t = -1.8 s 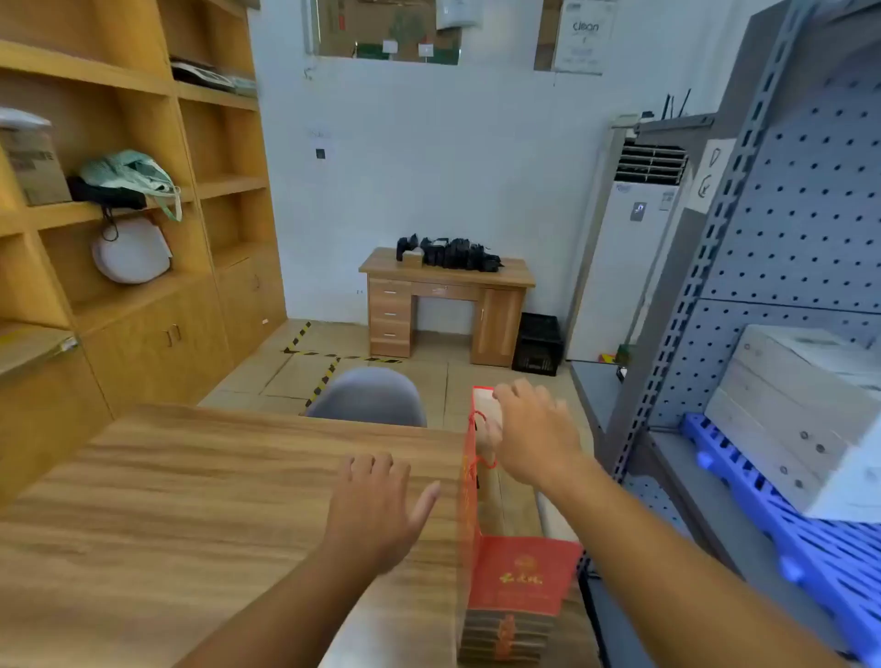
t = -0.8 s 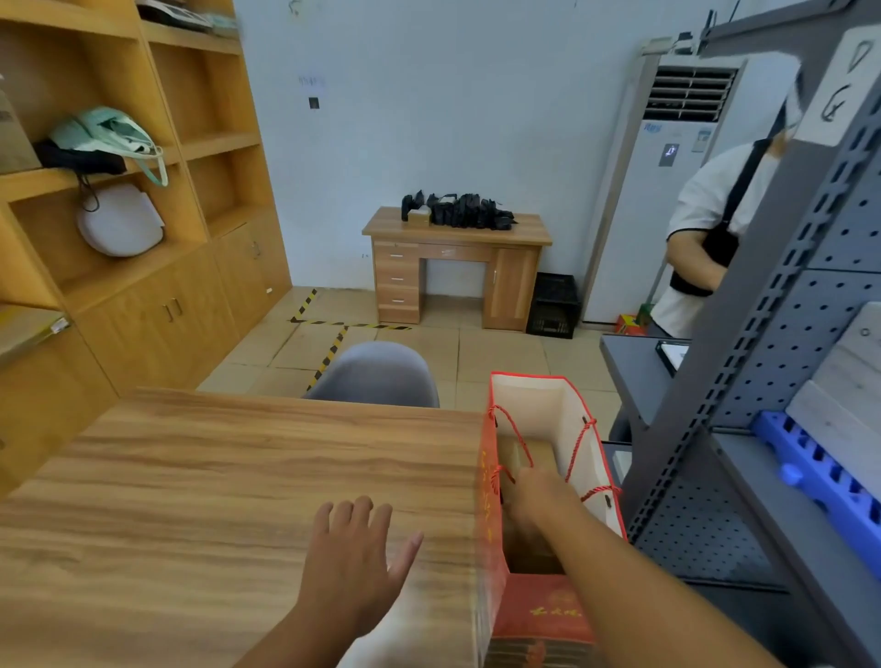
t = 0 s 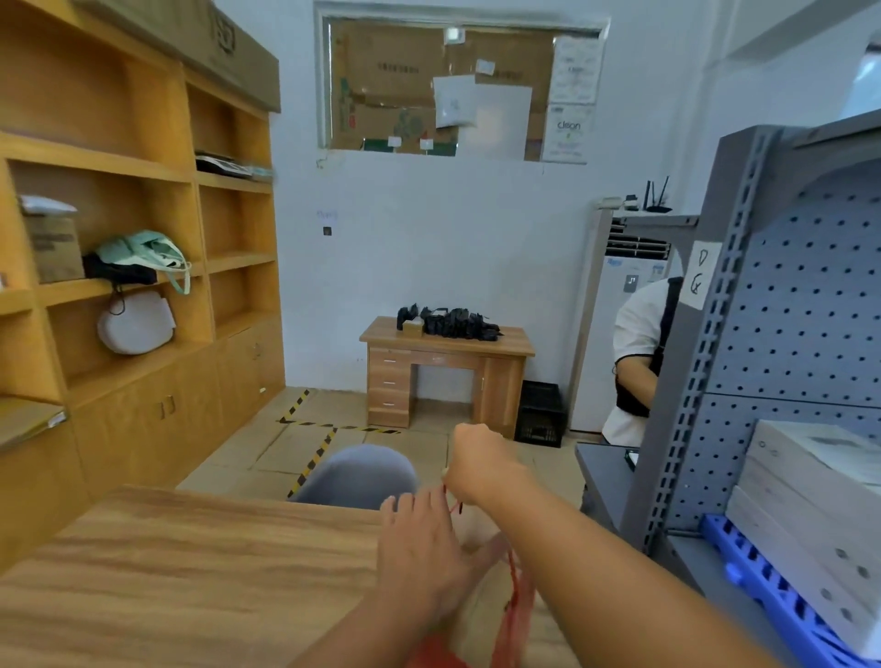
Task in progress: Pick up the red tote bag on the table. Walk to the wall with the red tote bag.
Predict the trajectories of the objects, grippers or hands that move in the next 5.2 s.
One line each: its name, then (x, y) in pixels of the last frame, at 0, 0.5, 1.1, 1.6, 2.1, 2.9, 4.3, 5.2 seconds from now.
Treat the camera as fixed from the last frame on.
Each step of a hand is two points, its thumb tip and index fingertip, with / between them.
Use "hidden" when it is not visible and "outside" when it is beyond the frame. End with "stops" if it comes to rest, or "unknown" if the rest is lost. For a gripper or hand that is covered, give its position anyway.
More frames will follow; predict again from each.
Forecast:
red paper tote bag: (482, 627) (354, 620) outside outside hidden hidden outside outside
left hand: (510, 529)/(454, 504) (332, 496)/(328, 504) outside outside unknown
right hand: (458, 472)/(460, 458) (350, 487)/(365, 505) outside outside outside unknown

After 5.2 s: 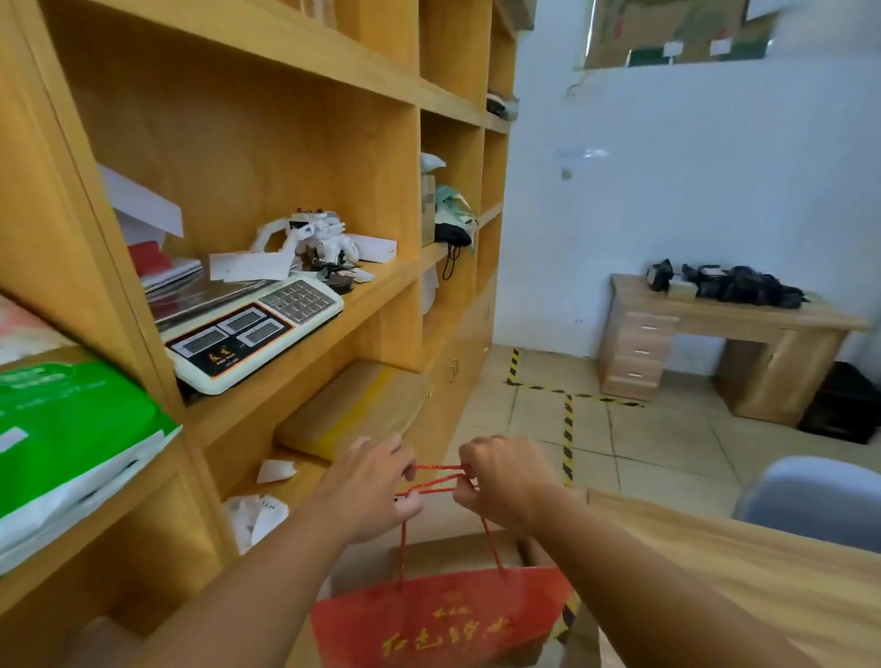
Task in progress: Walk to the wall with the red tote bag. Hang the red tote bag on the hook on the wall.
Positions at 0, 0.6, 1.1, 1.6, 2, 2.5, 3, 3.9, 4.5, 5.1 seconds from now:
red paper tote bag: (440, 613) (436, 466) (490, 382) (512, 331) (511, 295) (527, 274) (535, 254) (554, 225) (553, 219) (562, 208)
left hand: (423, 490)/(412, 478) (458, 399)/(453, 393) (494, 345)/(489, 342) (512, 306)/(512, 308) (515, 278)/(516, 280) (528, 260)/(528, 261) (535, 242)/(534, 243) (551, 219)/(551, 220) (553, 213)/(552, 214) (555, 202)/(554, 203)
right hand: (458, 475)/(473, 472) (477, 393)/(495, 399) (518, 339)/(524, 342) (535, 312)/(538, 311) (532, 276)/(537, 279) (544, 258)/(548, 261) (548, 242)/(552, 244) (563, 218)/(566, 219) (564, 214)/(566, 215) (566, 201)/(569, 203)

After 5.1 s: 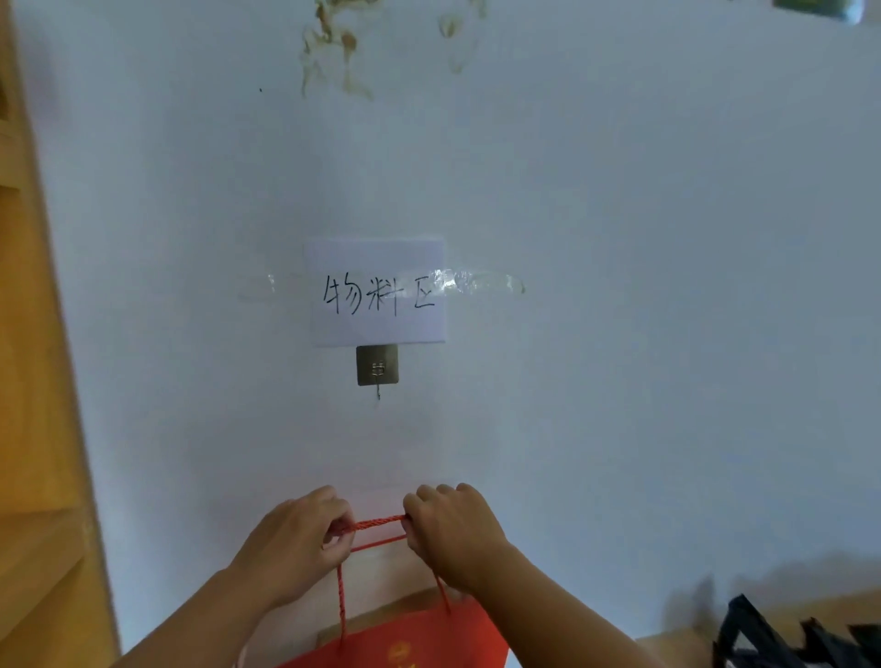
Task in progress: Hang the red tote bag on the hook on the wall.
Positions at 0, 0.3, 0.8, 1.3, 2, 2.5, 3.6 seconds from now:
red paper tote bag: (399, 642) (378, 588) (357, 519) (371, 511) (376, 532) (376, 550) (359, 594)
left hand: (353, 534)/(348, 541) (358, 491)/(353, 497) (346, 405)/(345, 407) (354, 385)/(353, 386) (362, 414)/(356, 415) (360, 442)/(344, 438) outside/(364, 644)
right hand: (409, 518)/(424, 525) (403, 475)/(416, 479) (390, 392)/(393, 386) (402, 380)/(405, 385) (407, 421)/(400, 410) (397, 428)/(396, 420) (411, 601)/(410, 559)

